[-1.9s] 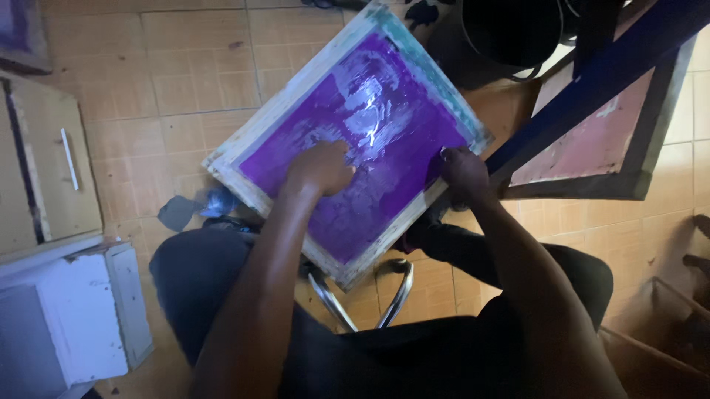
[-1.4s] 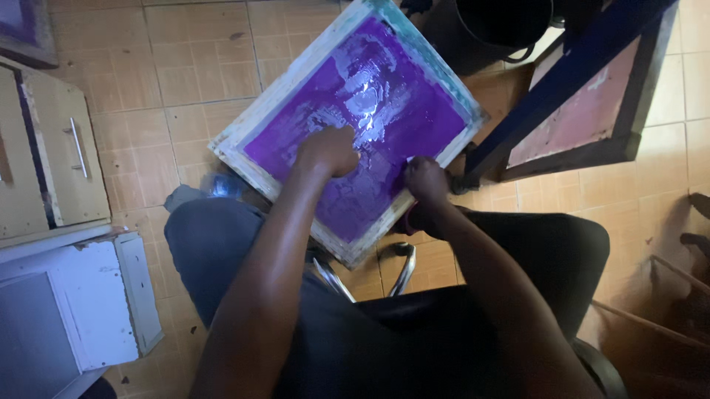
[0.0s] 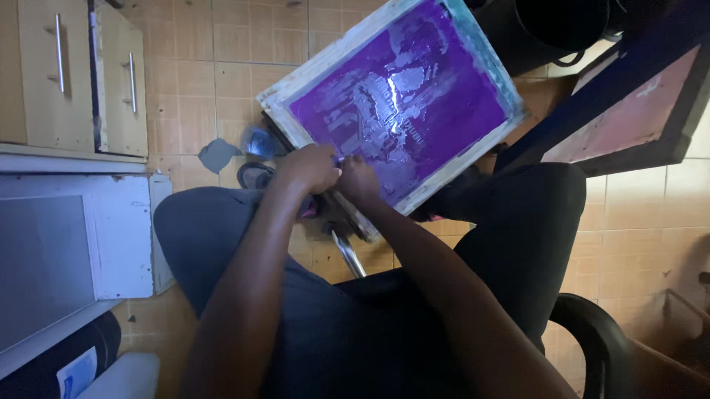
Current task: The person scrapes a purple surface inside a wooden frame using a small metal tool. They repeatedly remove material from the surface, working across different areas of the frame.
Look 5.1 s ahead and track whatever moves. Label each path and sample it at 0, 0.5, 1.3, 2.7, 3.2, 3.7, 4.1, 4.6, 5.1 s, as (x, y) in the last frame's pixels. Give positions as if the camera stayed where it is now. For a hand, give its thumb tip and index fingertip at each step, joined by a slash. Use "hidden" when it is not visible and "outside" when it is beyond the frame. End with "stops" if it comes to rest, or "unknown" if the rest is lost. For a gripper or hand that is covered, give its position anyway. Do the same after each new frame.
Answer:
small metal scraper: (342, 162) (342, 166) (401, 130) (471, 78) (482, 124) (452, 87) (469, 86) (446, 65) (438, 40)
left hand: (344, 170)/(334, 159) (344, 169)/(337, 158) (379, 131)/(370, 123) (408, 129)/(402, 123) (394, 68)/(394, 58) (386, 50)/(382, 53) (385, 52)/(383, 47) (380, 59)/(370, 56) (380, 48)/(369, 48)
right hand: (339, 174)/(346, 167) (327, 170)/(340, 164) (418, 147)/(417, 146) (475, 78)/(480, 79) (487, 131)/(496, 117) (456, 93)/(468, 84) (474, 79)/(486, 76) (442, 65)/(453, 59) (437, 33)/(444, 36)

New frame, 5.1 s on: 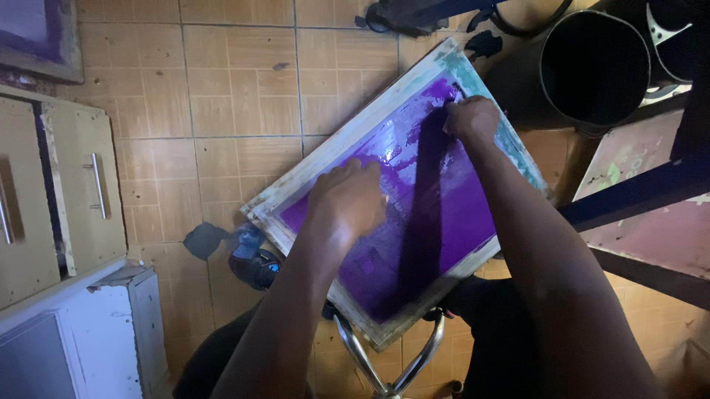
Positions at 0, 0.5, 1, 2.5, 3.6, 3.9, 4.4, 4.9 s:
small metal scraper: (449, 115) (438, 90) (392, 119) (460, 137) (418, 156) (403, 158) hidden hidden
left hand: (385, 193)/(371, 178) (377, 185)/(365, 171) (382, 173)/(367, 159) (416, 170)/(401, 152) (392, 166)/(385, 159) (390, 166)/(382, 160) (379, 169)/(369, 160) (326, 188)/(315, 172)
right hand: (448, 110)/(456, 110) (434, 95)/(439, 94) (392, 130)/(397, 130) (463, 148)/(457, 142) (418, 167)/(422, 161) (400, 166)/(406, 163) (375, 173)/(378, 171) (349, 207)/(348, 205)

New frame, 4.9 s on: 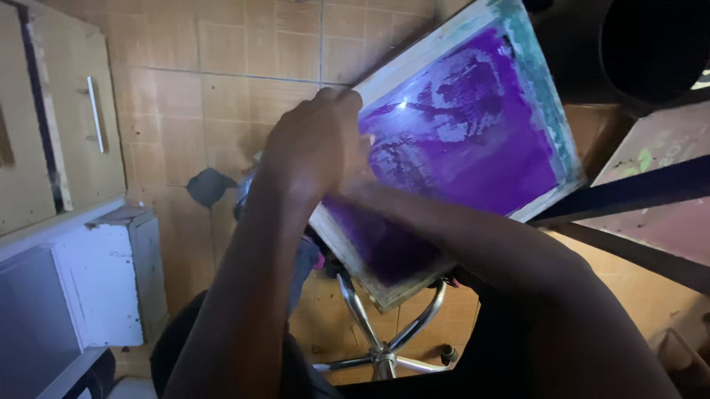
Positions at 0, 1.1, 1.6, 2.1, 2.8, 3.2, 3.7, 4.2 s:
small metal scraper: hidden (337, 197) (396, 177) (444, 149) (521, 135) (530, 148) (527, 176) (516, 178)
left hand: (366, 139)/(352, 119) (382, 130)/(372, 115) (439, 128)/(425, 107) (472, 126)/(456, 100) (494, 131)/(478, 104) (475, 142)/(460, 114) (452, 150)/(441, 119) (408, 164)/(390, 136)
right hand: (369, 166)/(367, 164) (342, 204)/(337, 202) (399, 190)/(399, 194) (455, 168)/(450, 161) (525, 143)/(520, 135) (533, 162)/(524, 153) (542, 196)/(531, 176) (508, 191)/(512, 183)

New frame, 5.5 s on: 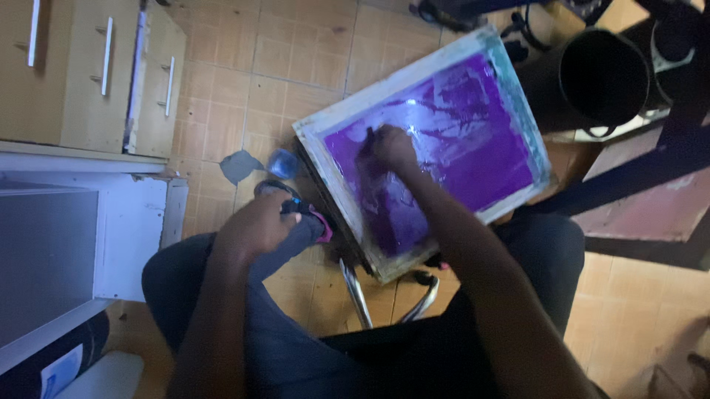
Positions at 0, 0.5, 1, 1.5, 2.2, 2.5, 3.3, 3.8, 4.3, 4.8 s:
small metal scraper: (369, 139) (333, 162) (341, 155) (333, 166) (371, 202) (365, 206) (396, 157) (410, 144) (416, 129) (441, 113)
clear bluish plastic cup: (283, 164) (283, 164) (283, 164) (283, 164) (283, 164) (283, 164) (279, 161) (280, 158) (274, 124) (328, 121)
left hand: (295, 214)/(289, 198) (312, 226)/(305, 208) (318, 187)/(310, 172) (327, 179)/(320, 164) (363, 169)/(367, 169) (350, 170)/(349, 171) (300, 173)/(270, 169) (295, 164)/(271, 160) (290, 142)/(261, 126) (330, 147)/(308, 119)
right hand: (374, 140)/(383, 136) (341, 172)/(337, 159) (346, 161)/(340, 150) (343, 172)/(339, 169) (379, 212)/(375, 209) (370, 213)/(371, 212) (405, 166)/(400, 160) (420, 148)/(414, 143) (424, 135)/(421, 128) (449, 121)/(448, 113)

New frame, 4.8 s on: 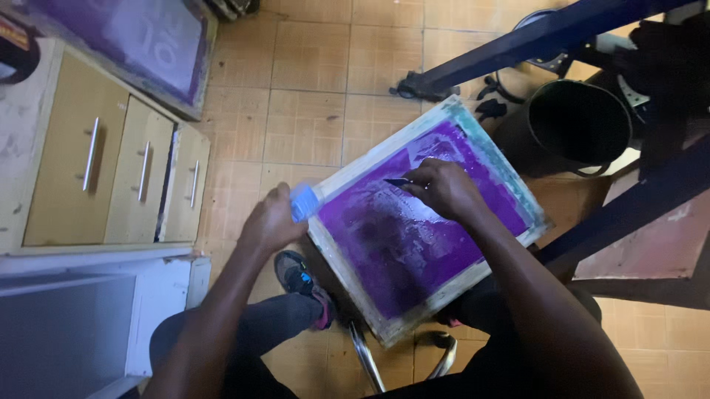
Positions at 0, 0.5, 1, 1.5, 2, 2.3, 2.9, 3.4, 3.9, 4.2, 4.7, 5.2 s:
small metal scraper: (398, 183) (415, 185) (443, 182) (445, 179) (438, 177) (434, 179) (412, 173) (395, 171) (404, 166) (399, 162) (399, 162) (389, 175)
clear bluish plastic cup: (303, 202) (335, 195) (367, 191) (374, 186) (364, 190) (362, 188) (356, 164) (273, 176) (253, 209) (254, 210) (266, 226) (266, 228)
left hand: (309, 223)/(290, 201) (334, 213)/(323, 192) (359, 205)/(354, 188) (368, 204)/(360, 188) (359, 203)/(350, 187) (354, 203)/(346, 184) (358, 182)/(341, 157) (284, 195)/(261, 170) (263, 222)/(245, 207) (262, 220)/(243, 211) (267, 238)/(247, 227) (289, 214)/(283, 191)
right hand: (406, 189)/(404, 182) (422, 188)/(419, 184) (451, 186)/(450, 182) (452, 181)/(449, 180) (448, 177)/(444, 178) (440, 180)/(438, 178) (418, 179)/(414, 172) (399, 175)/(398, 170) (411, 168)/(411, 168) (406, 166)/(404, 163) (399, 163)/(402, 162) (389, 181)/(390, 177)

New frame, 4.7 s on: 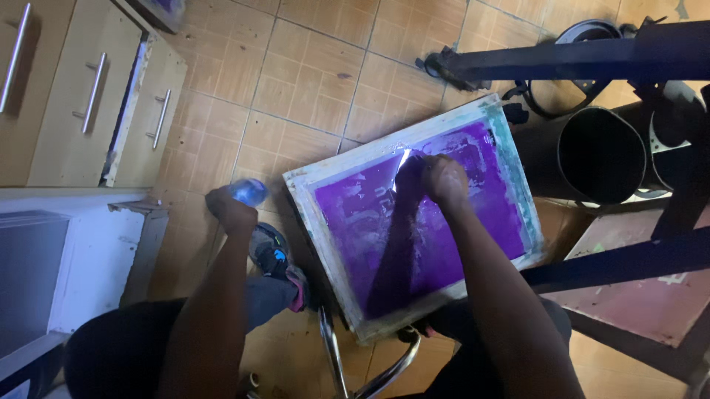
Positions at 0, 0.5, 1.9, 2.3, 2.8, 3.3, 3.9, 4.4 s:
small metal scraper: (423, 162) (402, 169) (331, 209) (341, 245) (352, 271) (378, 285) (408, 284) (435, 271)
left hand: (246, 205)/(224, 187) (285, 192)/(282, 162) (316, 297)/(316, 278) (314, 310)/(314, 285) (338, 315)/(337, 287) (386, 320)/(383, 285) (409, 315)/(405, 281) (422, 275)/(408, 238)
right hand: (424, 163)/(426, 162) (401, 176)/(402, 170) (336, 217)/(327, 202) (349, 251)/(339, 242) (357, 285)/(353, 273) (376, 303)/(374, 298) (412, 298)/(408, 293) (429, 284)/(429, 279)

